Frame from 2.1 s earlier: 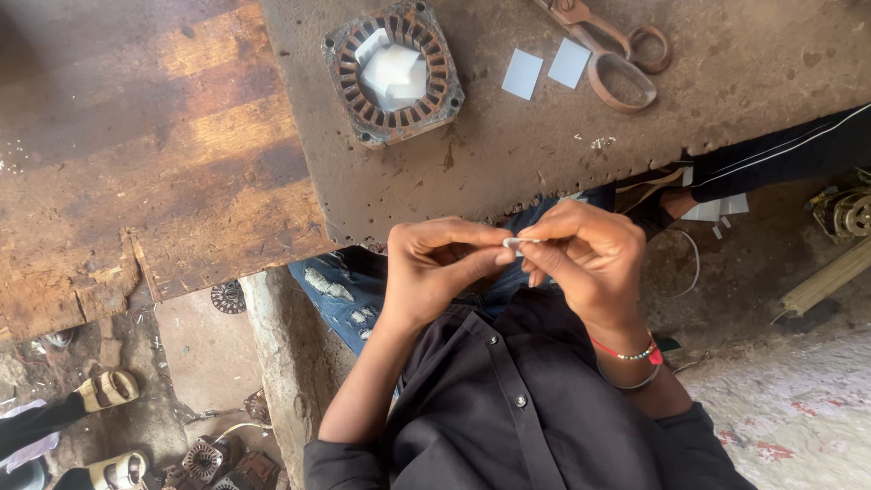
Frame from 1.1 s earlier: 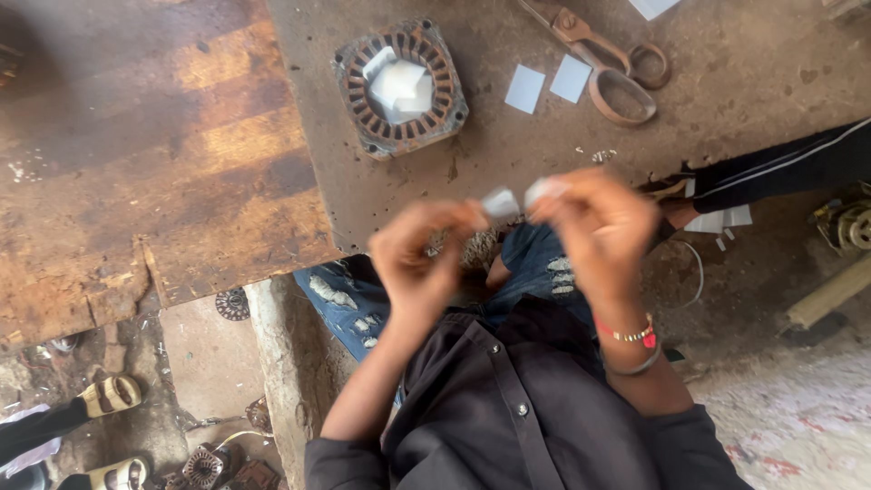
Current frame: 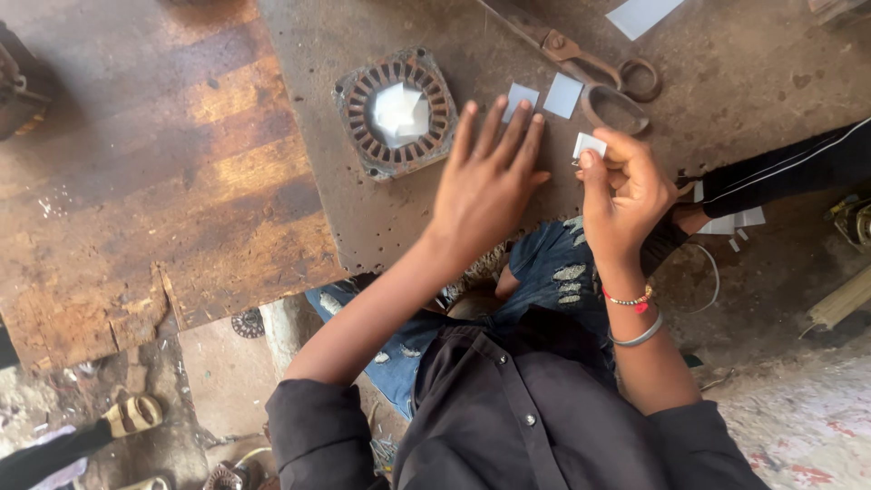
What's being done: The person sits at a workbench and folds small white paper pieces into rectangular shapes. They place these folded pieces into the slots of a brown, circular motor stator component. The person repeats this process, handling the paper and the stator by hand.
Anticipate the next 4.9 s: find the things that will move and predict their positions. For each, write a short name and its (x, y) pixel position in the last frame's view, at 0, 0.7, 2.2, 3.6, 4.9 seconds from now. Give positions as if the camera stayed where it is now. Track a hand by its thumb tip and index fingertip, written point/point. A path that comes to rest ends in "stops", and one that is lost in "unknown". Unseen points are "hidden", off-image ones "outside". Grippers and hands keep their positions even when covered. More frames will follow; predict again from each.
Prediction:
small folded white paper: (589, 147) (532, 231) (516, 264) (569, 156) (575, 219)
bluish-white paper square: (520, 102) (516, 239) (501, 264) (384, 107) hidden
bluish-white paper square: (562, 95) (562, 95) (562, 95) (562, 95) (500, 236)
left hand: (533, 169)/(531, 120) (504, 244)/(501, 217) (497, 272)/(504, 246) (366, 116)/(377, 111) (498, 263)/(501, 242)
right hand: (584, 139)/(594, 123) (531, 243)/(538, 222) (527, 257)/(527, 250) (577, 156)/(579, 147) (592, 208)/(592, 197)

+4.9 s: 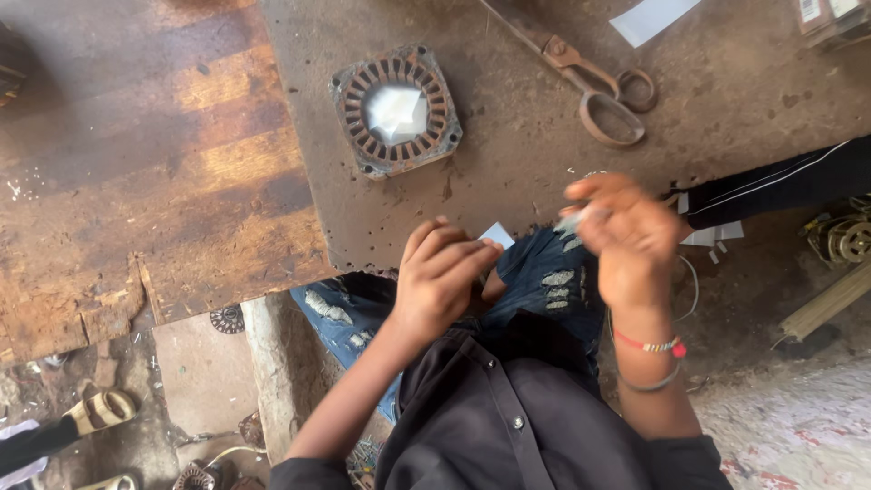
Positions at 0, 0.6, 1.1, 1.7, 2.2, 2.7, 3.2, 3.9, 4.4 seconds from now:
grey rusty motor stator: (395, 113) (395, 113) (395, 113) (395, 113) (395, 113) (395, 113) (378, 106) (397, 102) outside
rusty scissors: (580, 71) (580, 71) (580, 71) (580, 71) (580, 71) (580, 71) (580, 71) (577, 73) (685, 60)
small folded white paper: (572, 222) (520, 249) (518, 251) (514, 261) (512, 244) (557, 146) (399, 100) hidden hidden
bluish-white paper square: (497, 238) (506, 257) (503, 260) (497, 265) (502, 258) (387, 108) hidden hidden hidden
left hand: (493, 266)/(497, 245) (496, 261)/(497, 242) (488, 264)/(491, 246) (484, 266)/(483, 253) (493, 263)/(491, 248) (363, 119)/(377, 107) (353, 119)/(351, 86) (431, 175)/(351, 50) (567, 62)/outside
right hand: (589, 212)/(590, 200) (519, 253)/(519, 236) (517, 257)/(514, 246) (521, 264)/(508, 255) (513, 248)/(507, 242) (563, 147)/(565, 140) (412, 102)/(409, 100) (575, 92)/(595, 63) (672, 89)/(694, 79)

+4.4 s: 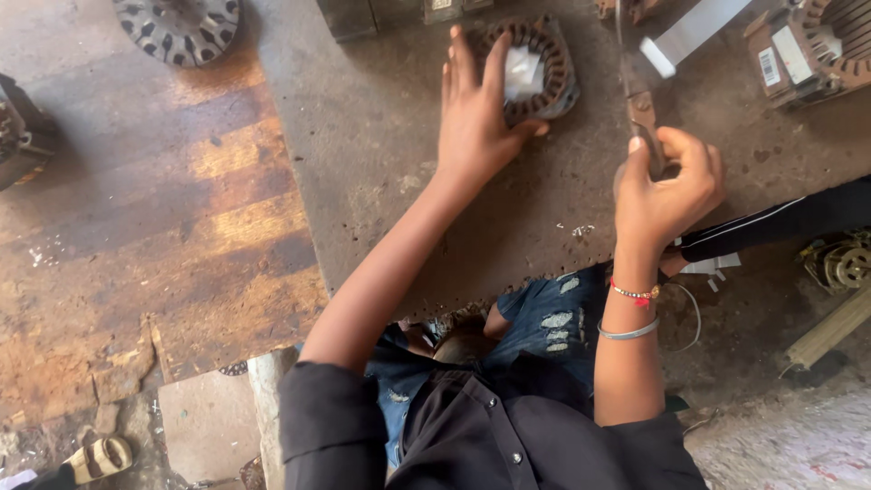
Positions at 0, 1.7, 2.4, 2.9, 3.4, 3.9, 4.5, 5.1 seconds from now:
grey rusty motor stator: (523, 72) (523, 50) stops
rusty scissors: (644, 122) (620, 115) (613, 80) (607, 52) stops
brown slotted motor stator: (821, 41) (821, 41) (821, 41) (780, 34) (716, 125) (476, 166) (464, 176) (347, 121)
brown slotted motor stator: (789, 72) (789, 72) (789, 72) (756, 45) (691, 145) (471, 176) (466, 183) (458, 189)
bunch of white paper pieces: (826, 45) (826, 45) (826, 45) (774, 84) (731, 115) (480, 161) (454, 178) (454, 178)
left hand: (542, 125)/(500, 25) (468, 241)/(449, 211) (468, 247)/(448, 219) (469, 239)/(450, 212) (464, 239)/(450, 212) (414, 240)/(402, 217) (491, 252)/(397, 152) (376, 168)/(285, 95)
right hand: (637, 146)/(655, 138) (646, 52)/(671, 44) unknown

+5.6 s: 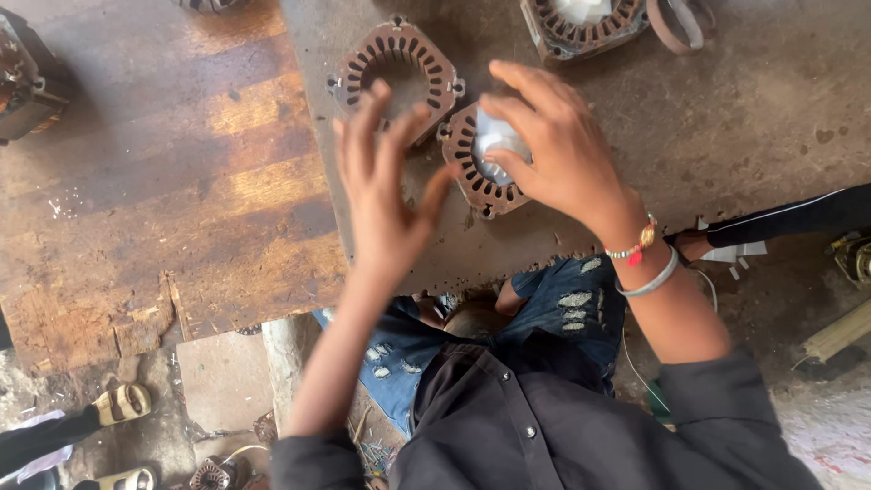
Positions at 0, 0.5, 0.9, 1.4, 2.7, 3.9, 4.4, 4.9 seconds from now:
bunch of white paper pieces: (498, 140) (490, 159) (490, 162) (501, 165) (533, 126) (519, 148) (521, 148) (514, 146)
left hand: (456, 170)/(416, 108) (440, 186)/(419, 155) (435, 186)/(419, 165) (437, 190)/(426, 172) (432, 187)/(425, 170) (497, 162)/(505, 140) (506, 158)/(504, 139) (496, 155)/(494, 137)
right hand: (490, 160)/(487, 111) (495, 179)/(501, 143) (504, 170)/(518, 143) (506, 174)/(517, 145) (537, 114)/(531, 92) (525, 134)/(536, 128) (529, 127)/(539, 120) (530, 129)/(542, 114)

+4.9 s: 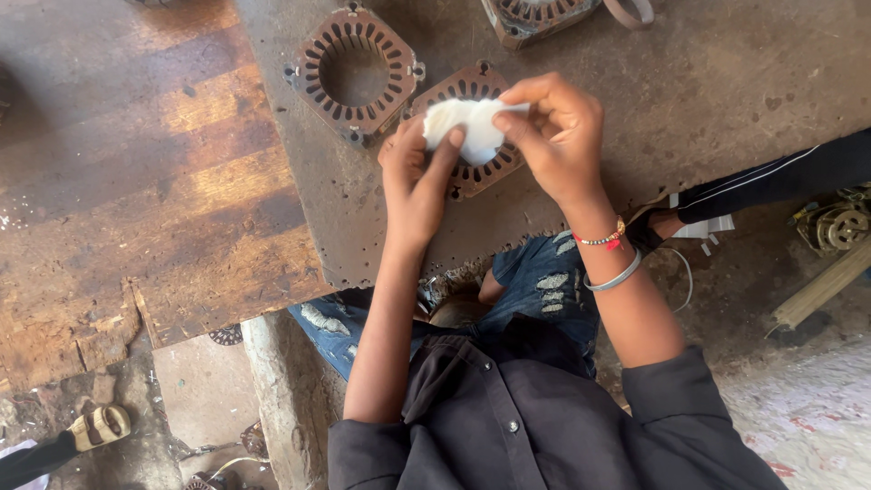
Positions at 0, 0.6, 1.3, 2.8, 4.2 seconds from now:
left hand: (458, 136)/(457, 118) (460, 131)/(456, 110) (461, 129)/(457, 109) (448, 130)/(459, 112) (443, 130)/(451, 98)
right hand: (489, 107)/(500, 91) (505, 86)/(513, 76) (508, 86)/(514, 75) (486, 103)/(493, 82) (496, 96)/(519, 70)

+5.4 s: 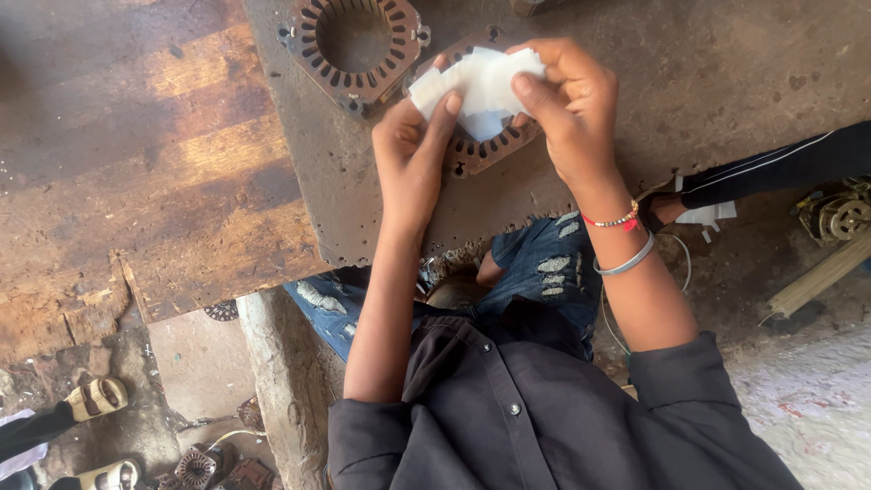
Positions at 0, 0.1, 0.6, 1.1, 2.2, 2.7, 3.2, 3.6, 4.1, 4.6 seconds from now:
bunch of white paper pieces: (475, 83) (476, 84) (487, 81) (477, 89) (467, 93) (476, 106) (473, 108) (488, 114) stops
white paper slip: hidden hidden hidden hidden (522, 62) (503, 69) (491, 82) (485, 90) (488, 78) (502, 89)
left hand: (454, 102)/(455, 75) (460, 102)/(464, 85) (482, 106)/(474, 85) (479, 100)/(471, 87) (473, 95)/(469, 79) (500, 116)/(455, 47) (483, 102)/(466, 93) (472, 101)/(473, 87) (464, 95)/(463, 80) (470, 108)/(467, 72)
right hand: (508, 66)/(504, 46) (509, 65)/(504, 44) (511, 56)/(514, 35) (488, 68)/(505, 41) (537, 50)/(545, 44) (517, 61)/(524, 56) (509, 73)/(511, 64) (493, 73)/(498, 69) (514, 71)/(524, 72) (528, 86)/(532, 82)

